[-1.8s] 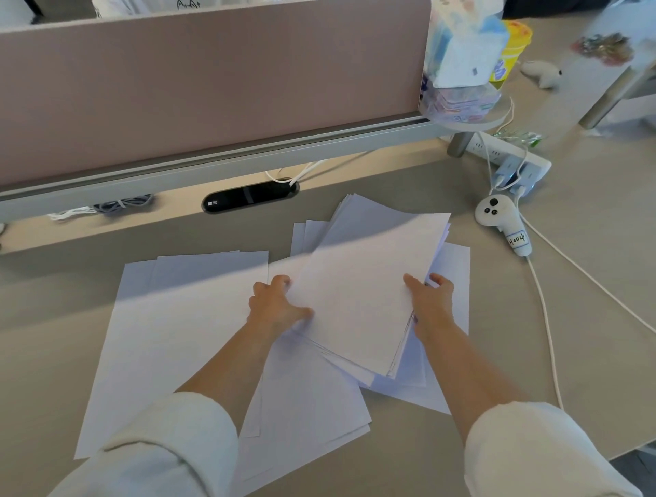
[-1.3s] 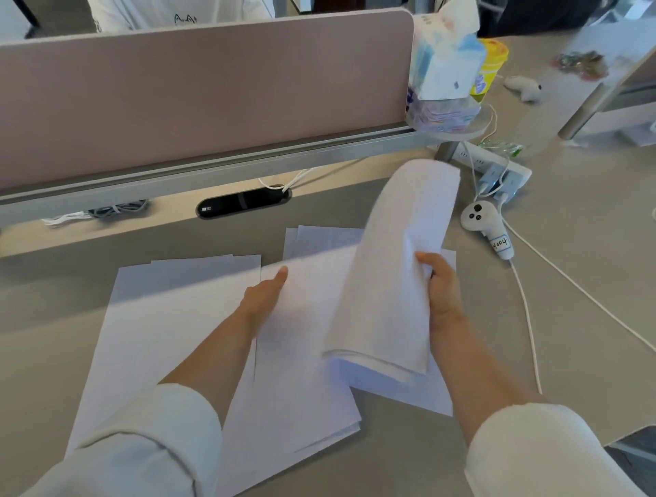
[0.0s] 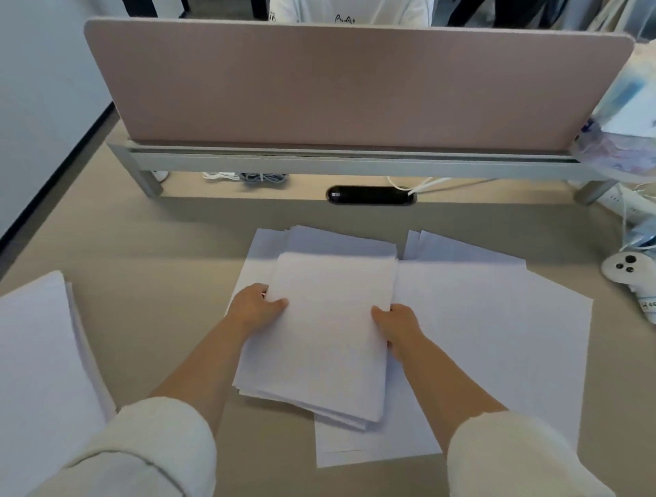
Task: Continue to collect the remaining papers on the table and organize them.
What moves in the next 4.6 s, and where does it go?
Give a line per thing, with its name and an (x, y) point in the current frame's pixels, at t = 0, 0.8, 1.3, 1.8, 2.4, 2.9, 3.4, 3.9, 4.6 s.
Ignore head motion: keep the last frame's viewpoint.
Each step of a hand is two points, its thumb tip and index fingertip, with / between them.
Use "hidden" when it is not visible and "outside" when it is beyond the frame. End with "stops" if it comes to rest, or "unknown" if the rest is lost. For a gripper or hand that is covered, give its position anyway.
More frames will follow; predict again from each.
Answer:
main stack of white paper: (323, 326) (303, 310) (290, 310) (293, 314) (366, 333) (374, 361) (371, 361) (367, 357) (372, 342)
small pile of white sheets: (258, 261) (245, 264) hidden hidden hidden hidden hidden hidden hidden
left hand: (286, 300)/(278, 302) (235, 295)/(230, 284) (239, 294)/(231, 301) (263, 282)/(267, 270) (316, 305)/(342, 304) (303, 355)/(295, 371) (308, 363)/(309, 378) (323, 359)/(297, 361) (322, 337)/(286, 335)
right hand: (370, 309)/(370, 317) (355, 301)/(354, 293) (347, 299)/(335, 285) (333, 291)/(338, 293) (410, 301)/(404, 297) (418, 335)/(428, 339) (416, 330)/(416, 327) (409, 331)/(413, 308) (425, 324)/(417, 303)

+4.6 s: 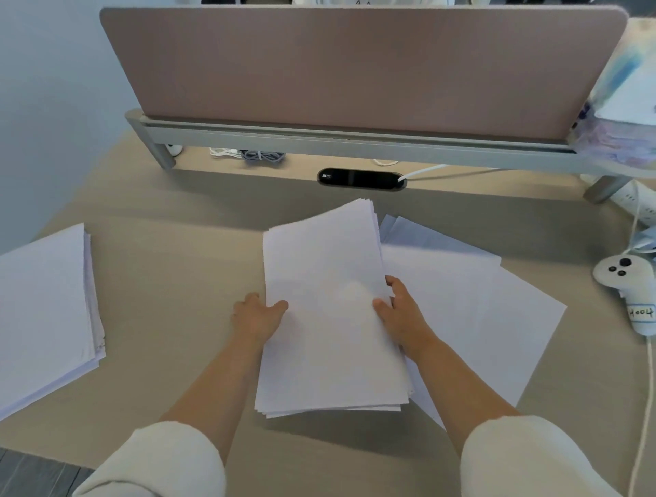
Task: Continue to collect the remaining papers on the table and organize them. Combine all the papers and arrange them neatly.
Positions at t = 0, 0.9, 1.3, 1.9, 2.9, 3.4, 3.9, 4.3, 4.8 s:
main stack of white paper: (328, 313) (424, 305) (418, 300) (406, 301) (453, 344) (456, 348) (407, 348) (285, 332) (42, 339)
left hand: (283, 302)/(255, 297) (377, 280)/(372, 279) (373, 280)/(367, 262) (366, 281)/(353, 268) (414, 299)/(409, 298) (410, 324)/(392, 301) (358, 331)/(337, 306) (254, 336)/(224, 325) outside
right hand: (377, 300)/(375, 281) (481, 308)/(496, 317) (477, 308)/(481, 296) (462, 305)/(462, 302) (508, 349)/(508, 347) (520, 351)/(538, 362) (446, 320)/(455, 318) (318, 301)/(310, 284) (100, 310)/(82, 299)

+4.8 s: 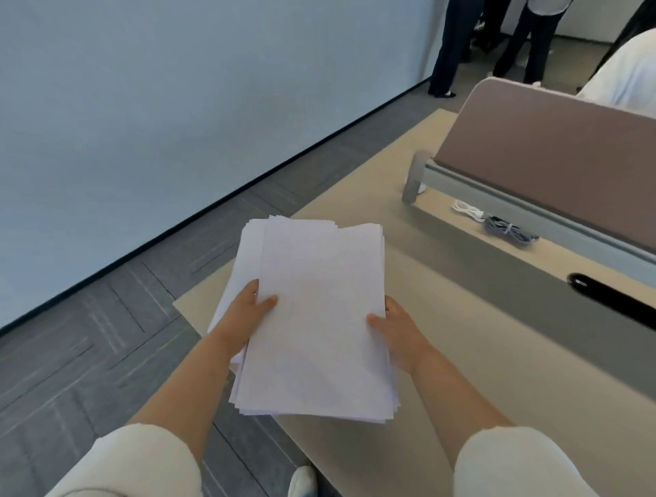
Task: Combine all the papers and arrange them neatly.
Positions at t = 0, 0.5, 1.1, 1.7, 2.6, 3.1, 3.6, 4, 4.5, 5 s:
main stack of white paper: (320, 320) (282, 288) (278, 294) (237, 325) (328, 237) (406, 281) (440, 274) (449, 292) (450, 286) (465, 289)
left hand: (278, 294)/(277, 284) (228, 277)/(233, 275) (236, 275)/(238, 277) (205, 317)/(167, 322) (285, 259)/(288, 242) (341, 242)/(352, 243) (337, 237)/(386, 229) (355, 266)/(388, 270) (364, 267)/(383, 265) (358, 219)/(395, 230)
right hand: (366, 318)/(361, 303) (325, 284)/(325, 281) (314, 278)/(323, 277) (276, 295)/(278, 296) (364, 225)/(373, 214) (450, 269)/(462, 242) (489, 269)/(504, 260) (528, 307)/(500, 273) (506, 293)/(507, 267) (526, 269)/(528, 249)

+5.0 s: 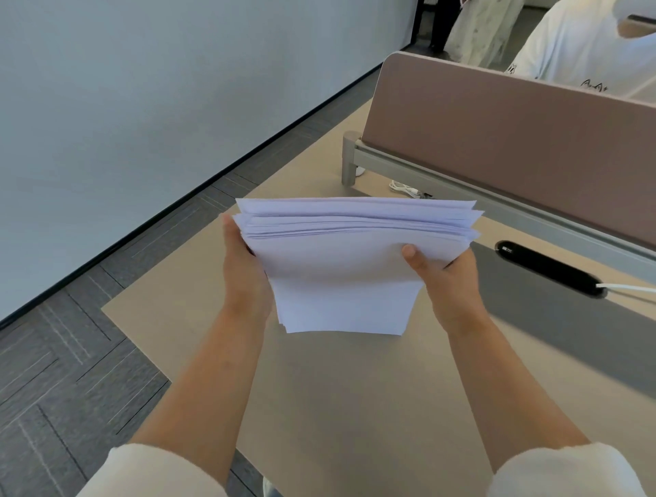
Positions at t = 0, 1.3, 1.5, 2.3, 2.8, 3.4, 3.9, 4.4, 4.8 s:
main stack of white paper: (348, 268) (355, 274) (354, 275) (353, 282) (359, 262) (368, 276) (367, 266) (368, 259) (370, 260)
left hand: (239, 207)/(277, 215) (264, 191)/(264, 186) (255, 177)/(268, 199) (266, 243)/(303, 245) (294, 266)/(298, 268) (305, 261)/(316, 251) (303, 279)/(314, 278) (309, 278)/(323, 270) (317, 283)/(328, 280)
right hand: (400, 244)/(409, 223) (449, 184)/(430, 206) (445, 190)/(431, 213) (390, 275)/(399, 243) (392, 268)/(402, 259) (393, 280)/(409, 253) (397, 288)/(407, 268) stops

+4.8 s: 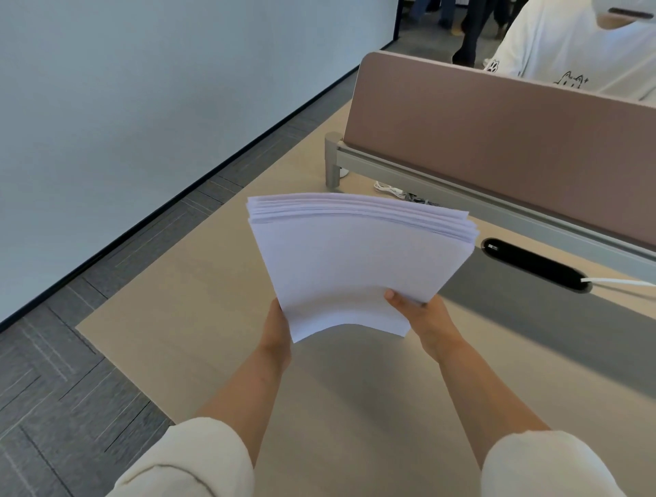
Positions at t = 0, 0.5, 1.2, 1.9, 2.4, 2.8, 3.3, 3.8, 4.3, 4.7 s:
main stack of white paper: (355, 266) (359, 270) (359, 276) (358, 276) (358, 268) (365, 276) (365, 267) (364, 267) (363, 272) (393, 261)
left hand: (301, 292)/(313, 288) (285, 182)/(261, 176) (281, 202)/(284, 198) (262, 214)/(283, 195) (324, 266)/(312, 242) (332, 282)/(327, 246) (333, 281)/(325, 251) (328, 280)/(330, 245) (331, 283)/(327, 249) (312, 249)/(247, 205)
right hand: (382, 291)/(388, 275) (449, 193)/(448, 197) (449, 213)/(441, 204) (456, 210)/(437, 199) (392, 267)/(402, 258) (396, 282)/(405, 250) (398, 277)/(407, 246) (311, 246)/(327, 162) (357, 230)/(353, 208) (437, 231)/(469, 249)

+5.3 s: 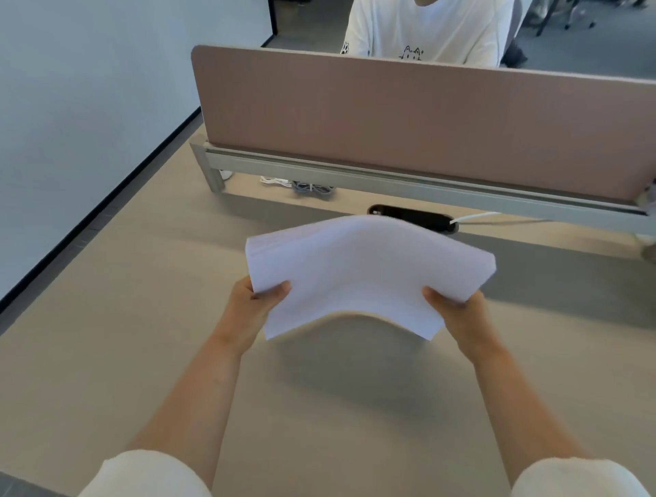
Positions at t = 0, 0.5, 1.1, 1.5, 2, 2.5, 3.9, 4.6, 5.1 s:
main stack of white paper: (364, 271) (373, 285) (375, 291) (376, 292) (375, 292) (376, 293) (386, 278) (383, 282) (358, 256)
left hand: (291, 286)/(290, 274) (311, 297)/(303, 268) (278, 237)/(279, 257) (269, 248)/(287, 252) (267, 248)/(283, 256) (255, 220)/(266, 258) (323, 292)/(322, 269) (322, 296)/(323, 273) (291, 247)/(233, 208)
right hand: (422, 290)/(428, 275) (431, 297)/(443, 281) (486, 260)/(476, 262) (499, 257)/(471, 262) (496, 260)/(472, 257) (466, 278)/(464, 256) (456, 275)/(484, 254) (355, 287)/(364, 208) (393, 235)/(412, 249)

